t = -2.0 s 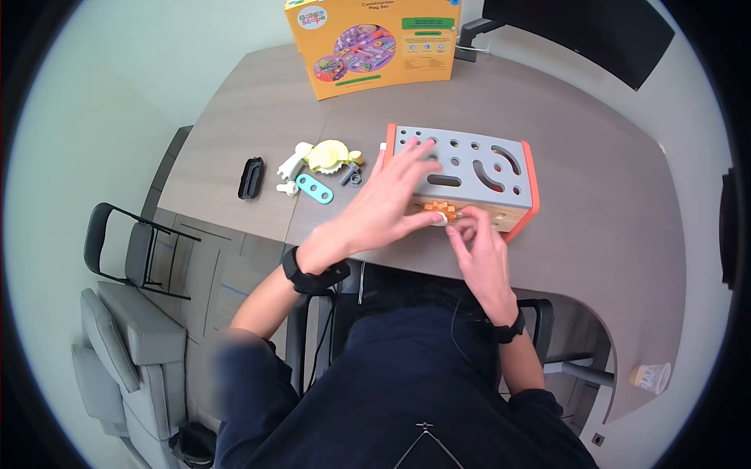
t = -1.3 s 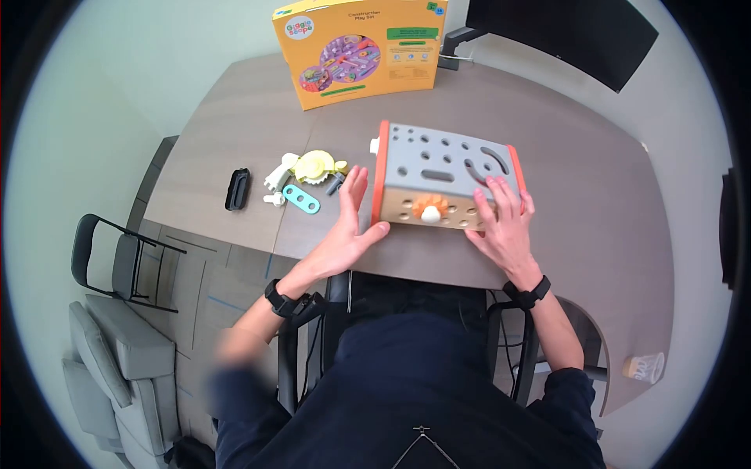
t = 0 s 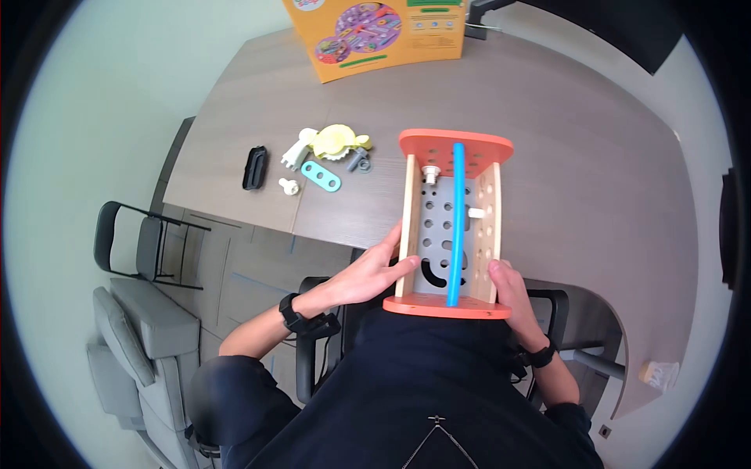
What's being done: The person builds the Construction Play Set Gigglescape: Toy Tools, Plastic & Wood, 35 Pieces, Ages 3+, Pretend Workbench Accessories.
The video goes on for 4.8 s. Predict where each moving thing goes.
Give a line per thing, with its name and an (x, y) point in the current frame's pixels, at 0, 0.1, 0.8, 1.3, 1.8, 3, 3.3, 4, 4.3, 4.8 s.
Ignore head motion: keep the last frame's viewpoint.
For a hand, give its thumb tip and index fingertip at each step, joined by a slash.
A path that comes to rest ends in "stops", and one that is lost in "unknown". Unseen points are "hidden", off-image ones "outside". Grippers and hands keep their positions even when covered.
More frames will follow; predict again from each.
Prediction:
white plastic screw: (289, 186) (289, 186) (275, 183) (278, 178) (273, 170) stops
gray plastic bolt: (357, 158) (357, 158) (357, 158) (357, 158) (357, 157) (466, 222) (508, 217) (507, 259) (501, 258) (496, 259)
gray plastic nut: (364, 164) (364, 164) (364, 164) (364, 164) (364, 164) (431, 205) (457, 222) (473, 239) (478, 245) (485, 253)
left hand: (418, 259)/(417, 218) (414, 248)/(417, 215) (280, 196)/(274, 185) (275, 189)/(273, 170) (345, 177)/(346, 159) (432, 245)/(452, 237) (442, 239)/(443, 229) (436, 240)/(450, 230) (450, 237)/(456, 226) (472, 261)/(474, 243)
right hand: (492, 263)/(481, 266) (493, 261)/(482, 264) (493, 259)/(479, 255) (493, 260)/(481, 259) (493, 261)/(483, 256) (484, 227)/(479, 208) (526, 227)/(521, 209) (511, 263)/(510, 249) (505, 264)/(504, 251) (500, 267)/(502, 254)

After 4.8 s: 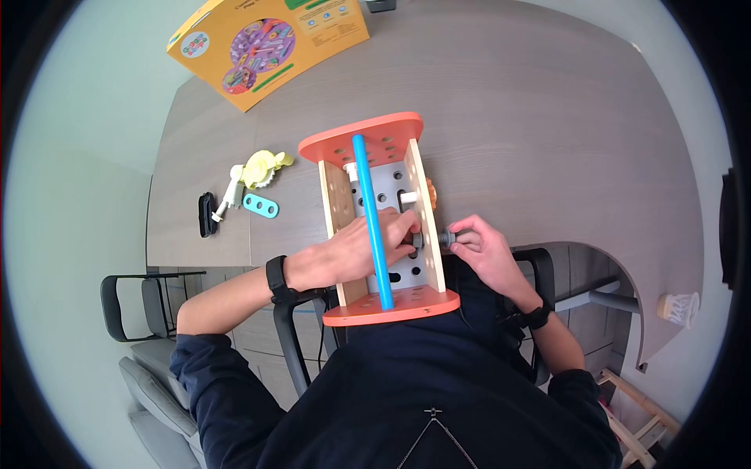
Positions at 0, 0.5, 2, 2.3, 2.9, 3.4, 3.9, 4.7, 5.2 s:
right hand: (453, 245)/(452, 231) (450, 246)/(450, 234) (446, 246)/(444, 231) (443, 232)/(444, 241) (442, 231)/(441, 239) (441, 244)/(439, 235) (444, 243)/(443, 230) (437, 247)/(436, 237) (437, 251)/(436, 236)

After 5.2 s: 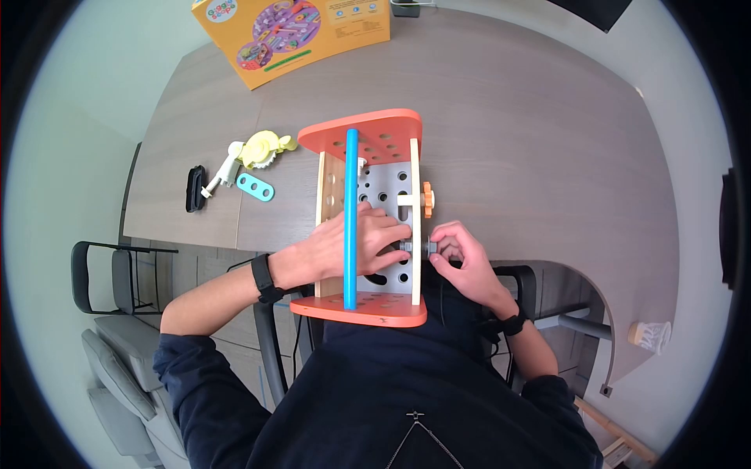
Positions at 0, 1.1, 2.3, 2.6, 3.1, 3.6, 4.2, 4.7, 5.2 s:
right hand: (432, 253)/(433, 239) (431, 251)/(433, 236) (432, 248)/(431, 236) (428, 249)/(428, 241) (430, 243)/(429, 240) (434, 241)/(433, 241) (428, 233)/(426, 243) (433, 238)/(425, 235) (414, 246)/(417, 211)

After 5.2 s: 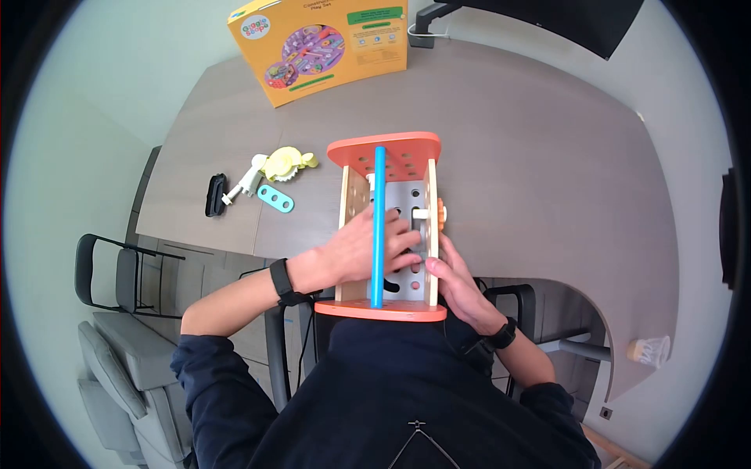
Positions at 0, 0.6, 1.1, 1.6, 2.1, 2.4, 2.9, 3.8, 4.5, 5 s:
wooden toy toolbox workbench: (386, 226) (417, 147) (388, 177) stops
white plastic screw: (231, 195) (231, 195) (231, 195) (231, 195) (236, 190) (222, 177) (371, 144) (446, 172) stops
gray plastic bolt: hidden (470, 197) (405, 214) stops
left hand: (412, 258)/(408, 242) (288, 166)/(306, 155) (291, 178)/(320, 171) (253, 188)/(247, 167) (230, 203)/(220, 191) (220, 185)/(209, 182) (364, 149)/(355, 138) (444, 177)/(441, 163) (446, 184)/(448, 144) (440, 184)/(442, 148)
right hand: (425, 258)/(428, 229) (456, 216)/(466, 156) (420, 219)/(386, 200) (412, 216)/(375, 199) (413, 217)/(375, 199) (413, 218)/(376, 200) (459, 176)/(440, 160) (455, 172)/(450, 162) (451, 175)/(445, 162) (447, 168)/(442, 154)

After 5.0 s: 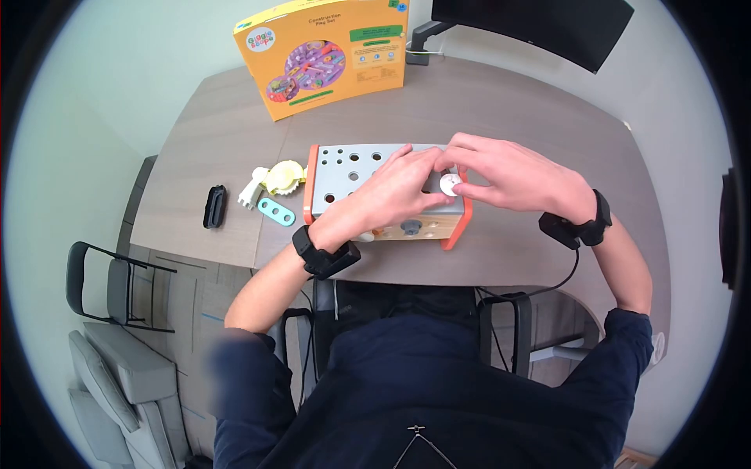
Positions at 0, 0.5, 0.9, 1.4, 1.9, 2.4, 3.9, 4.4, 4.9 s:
left hand: (445, 198)/(446, 165) (447, 199)/(450, 165) (442, 201)/(449, 166) (438, 198)/(447, 160) (443, 200)/(446, 137) (445, 204)/(448, 137) (449, 209)/(447, 130) (437, 204)/(449, 128) (428, 200)/(446, 128)
right hand: (456, 184)/(451, 171) (451, 179)/(466, 172) (453, 188)/(458, 181) (457, 189)/(449, 184) (446, 181)/(458, 173) (448, 188)/(450, 183) (445, 181)/(454, 169) (442, 190)/(442, 184) (450, 199)/(448, 192)

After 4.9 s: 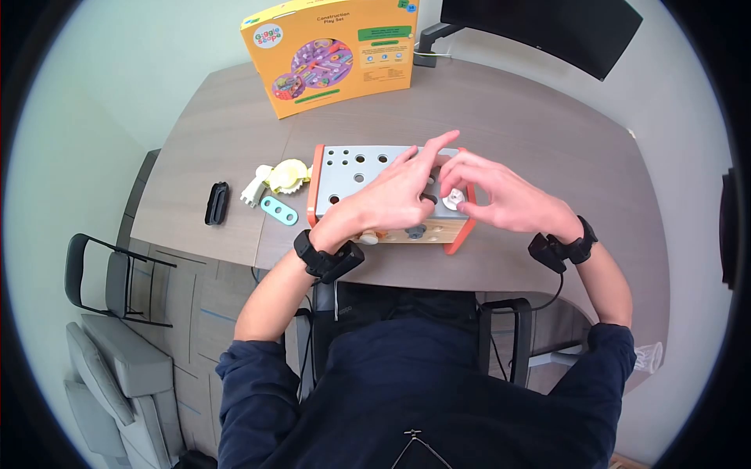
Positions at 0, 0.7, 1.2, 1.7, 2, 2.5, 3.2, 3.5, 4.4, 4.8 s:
yellow toy circular saw: (283, 177) (283, 177) (283, 177) (283, 177) (283, 177) (283, 177) (287, 177) (288, 177) (336, 143) (343, 162)
left hand: (434, 206)/(454, 133) (429, 208)/(458, 138) (444, 212)/(458, 142) (426, 210)/(458, 142) (449, 226)/(465, 146) (454, 224)/(468, 157) (268, 197)/(264, 168) (259, 189)/(260, 163) (330, 154)/(324, 109) (337, 156)/(325, 119)
right hand: (456, 205)/(454, 198) (457, 206)/(452, 197) (461, 190)/(472, 184) (452, 207)/(454, 192) (446, 198)/(452, 184) (453, 199)/(464, 195) (451, 194)/(473, 192) (450, 194)/(476, 193) (298, 85)/(313, 120) (307, 104)/(321, 143)

